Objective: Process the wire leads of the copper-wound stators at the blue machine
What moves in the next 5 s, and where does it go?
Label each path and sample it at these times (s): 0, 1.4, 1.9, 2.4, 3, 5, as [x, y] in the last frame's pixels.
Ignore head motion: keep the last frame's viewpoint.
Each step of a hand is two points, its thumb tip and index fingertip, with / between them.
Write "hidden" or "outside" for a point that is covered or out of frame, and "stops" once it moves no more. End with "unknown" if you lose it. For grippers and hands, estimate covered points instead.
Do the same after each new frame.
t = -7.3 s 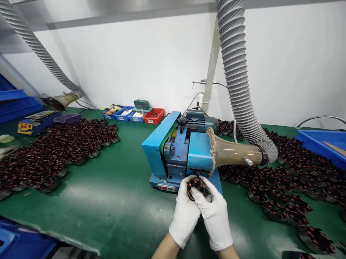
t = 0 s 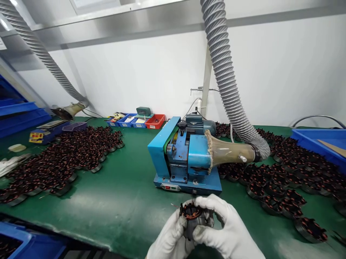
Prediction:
copper-wound black stator: [193, 219] [199, 234] [198, 202] [197, 181] [198, 184] [92, 172]
copper-wound black stator: [272, 206] [272, 206] [272, 206] [272, 206] [272, 206] [200, 222]
left hand: [184, 220]/[194, 203] [206, 237]/[205, 216] [204, 213]/[198, 187] [202, 183]/[197, 172] [201, 187]/[197, 176] [210, 244]/[200, 202]
right hand: [193, 232]/[193, 207] [225, 192]/[217, 189] [205, 193]/[205, 184] [196, 177]/[197, 173] [196, 182]/[197, 176] [211, 208]/[206, 202]

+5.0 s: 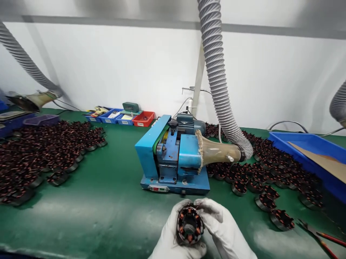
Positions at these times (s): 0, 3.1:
copper-wound black stator: [190, 225] [191, 189]
left hand: [199, 245]/[189, 202] [187, 190]/[187, 181]
right hand: [201, 209]/[196, 202] [181, 194]/[185, 180]

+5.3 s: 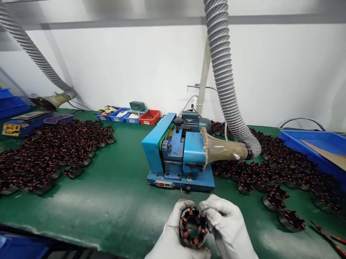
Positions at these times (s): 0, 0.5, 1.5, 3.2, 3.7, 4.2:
copper-wound black stator: [193, 227] [197, 229] [193, 183] hidden [72, 170] [72, 170]
copper-wound black stator: [246, 186] [246, 186] [246, 186] [242, 187] [196, 220] [194, 196]
left hand: [206, 251]/[197, 208] [204, 237]/[202, 204] [193, 186]/[191, 173] unknown
right hand: [201, 208]/[200, 208] [212, 191]/[209, 197] [189, 180]/[190, 174] [238, 191]/[237, 191] [205, 201]/[198, 200] [196, 188]/[197, 182]

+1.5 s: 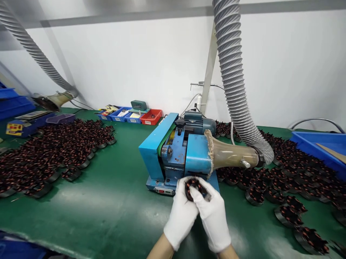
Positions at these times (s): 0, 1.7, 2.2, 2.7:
copper-wound black stator: [196, 190] hidden [67, 176] [67, 176]
copper-wound black stator: [255, 196] [253, 201] [201, 249] [198, 215]
right hand: [192, 191]/[193, 183] [247, 203]/[246, 202] [211, 222]/[202, 217] [201, 204]/[201, 194]

